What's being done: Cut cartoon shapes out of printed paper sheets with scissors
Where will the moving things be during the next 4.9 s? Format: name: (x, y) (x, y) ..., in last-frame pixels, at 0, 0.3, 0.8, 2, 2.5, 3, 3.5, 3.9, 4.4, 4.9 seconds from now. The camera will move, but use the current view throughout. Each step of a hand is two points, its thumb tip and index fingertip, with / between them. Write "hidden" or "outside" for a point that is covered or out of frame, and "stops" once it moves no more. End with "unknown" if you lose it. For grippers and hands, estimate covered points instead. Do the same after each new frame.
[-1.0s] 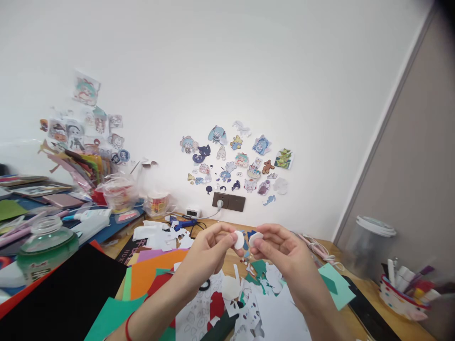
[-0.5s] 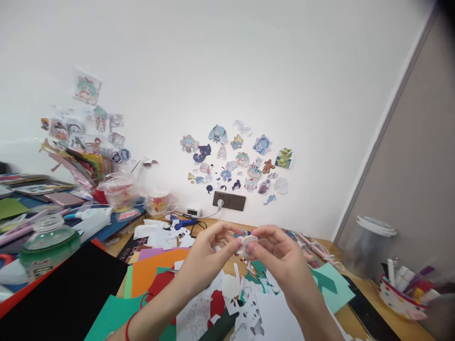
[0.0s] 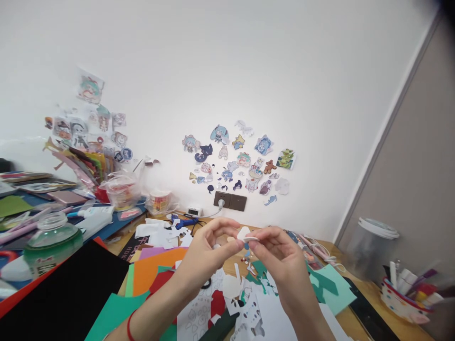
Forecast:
rounded white paper cutout: (251, 240) (251, 242) (256, 239) (258, 233) (261, 229) (253, 232) (241, 244) (242, 241) (242, 240) (239, 240)
left hand: (244, 237)/(240, 227) (239, 231)/(238, 229) (239, 234)/(240, 230) (243, 235)/(235, 236) (241, 232)/(236, 228) (239, 231)/(231, 236) (238, 262)/(236, 262) (225, 289)/(222, 287) (224, 280)/(222, 276) (225, 281)/(222, 277)
right hand: (252, 239)/(256, 240) (252, 241)/(258, 242) (256, 237)/(257, 236) (259, 233)/(260, 234) (264, 227)/(255, 219) (259, 230)/(254, 223) (245, 239)/(245, 239) (246, 242)/(245, 236) (244, 242)/(242, 235) (241, 248)/(239, 237)

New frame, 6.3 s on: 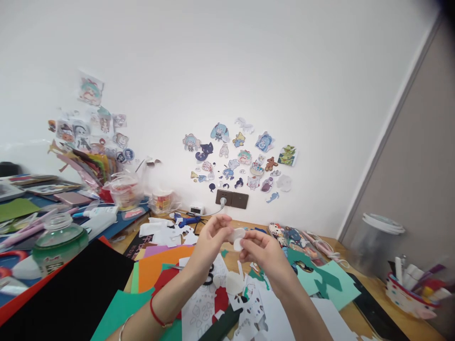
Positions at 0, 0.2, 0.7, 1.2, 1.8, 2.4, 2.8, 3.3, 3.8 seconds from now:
rounded white paper cutout: (238, 244) (241, 242) (244, 243) (240, 239) (244, 233) stops
left hand: (232, 226)/(231, 222) (238, 230)/(238, 229) (243, 240)/(243, 233) (240, 229)/(247, 244) (241, 230)/(247, 236) (241, 233)/(237, 235) (245, 234)/(243, 240) (241, 230)/(239, 236) (244, 233)/(242, 237)
right hand: (239, 239)/(241, 239) (243, 236)/(245, 236) (249, 232)/(248, 230) (244, 240)/(252, 230) (248, 234)/(257, 229) (245, 235)/(247, 236) (250, 236)/(248, 238) (248, 232)/(249, 230) (252, 230)/(252, 227)

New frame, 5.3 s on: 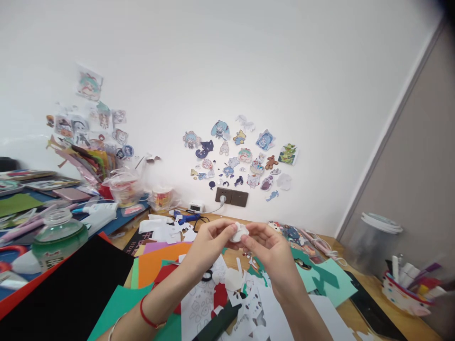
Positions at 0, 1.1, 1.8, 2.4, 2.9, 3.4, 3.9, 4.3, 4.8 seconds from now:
rounded white paper cutout: (240, 232) (241, 225) (242, 223) (241, 223) (241, 224) (239, 229) (241, 235) (242, 242) (240, 234)
left hand: (240, 223)/(244, 229) (242, 232)/(242, 216) (239, 228)/(239, 213) (240, 228)/(239, 214) (240, 230)/(241, 213) (243, 231)/(243, 224) (245, 236)/(244, 239) (243, 236)/(246, 241) (240, 231)/(241, 233)
right hand: (243, 232)/(246, 228) (248, 227)/(247, 226) (246, 228)/(248, 219) (245, 230)/(247, 220) (247, 230)/(248, 221) (244, 233)/(244, 224) (248, 244)/(241, 237) (254, 275)/(257, 280) (243, 298)/(238, 298)

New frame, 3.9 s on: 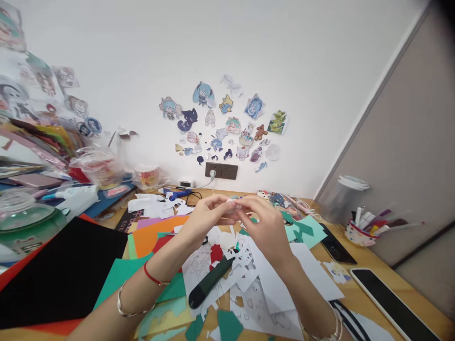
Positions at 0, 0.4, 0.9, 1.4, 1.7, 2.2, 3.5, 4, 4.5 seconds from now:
black-handled scissors: (205, 240) (205, 240) (205, 240) (188, 236) (197, 222) (209, 191) (211, 222) stops
rounded white paper cutout: (232, 202) (234, 208) (231, 201) (206, 182) (195, 175) (187, 169) (213, 198) stops
left hand: (236, 202)/(235, 205) (234, 202)/(238, 206) (231, 198)/(232, 200) (206, 182)/(208, 181) (190, 169)/(192, 168) (185, 164)/(184, 166) (209, 189)/(208, 199) (208, 194)/(208, 205) (208, 195)/(208, 206)
right hand: (239, 209)/(232, 204) (245, 234)/(248, 238) (236, 253)/(232, 254) (198, 244)/(200, 240) (201, 231)/(205, 231) (220, 208)/(215, 205) (212, 241)/(209, 241) (207, 241)/(207, 244) (199, 239)/(206, 247)

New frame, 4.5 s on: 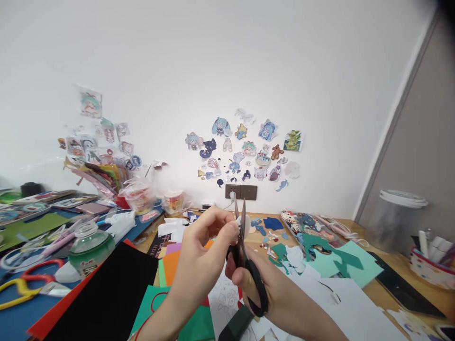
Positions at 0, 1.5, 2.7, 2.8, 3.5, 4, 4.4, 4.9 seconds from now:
black-handled scissors: (243, 254) (246, 278) (226, 271) stops
rounded white paper cutout: (242, 224) (216, 212) (246, 231) (247, 231) (248, 221) (244, 217) (244, 216) (243, 211)
left hand: (235, 222)/(235, 234) (207, 205)/(209, 215) (245, 226)/(240, 237) (245, 227)/(241, 238) (244, 219)/(241, 225) (240, 216)/(237, 220) (241, 215)/(238, 220) (240, 211)/(237, 214)
right hand: (231, 269)/(236, 278) outside/(241, 283) (246, 232)/(245, 234) (247, 233)/(246, 235) (253, 227)/(252, 222) (261, 293)/(266, 289) outside/(299, 328) (262, 250)/(263, 244)

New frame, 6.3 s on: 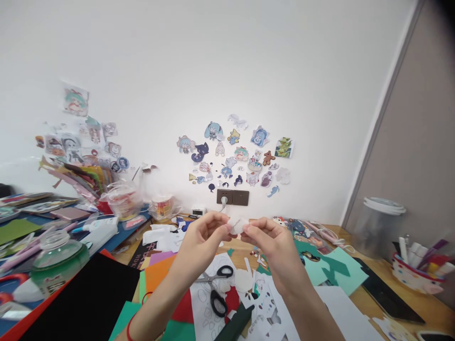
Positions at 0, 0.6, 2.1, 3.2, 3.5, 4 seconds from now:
rounded white paper cutout: (236, 226) (237, 233) (237, 227) (237, 231) (236, 234) (233, 236)
left hand: (233, 223)/(232, 224) (233, 221)/(234, 229) (237, 227)/(234, 231) (232, 223)/(235, 227) (234, 228)/(234, 231) (234, 232)/(235, 237)
right hand: (244, 224)/(247, 230) (243, 235)/(249, 240) (243, 230)/(238, 233) (244, 231)/(243, 232) (241, 232)/(240, 233) (243, 232)/(236, 226)

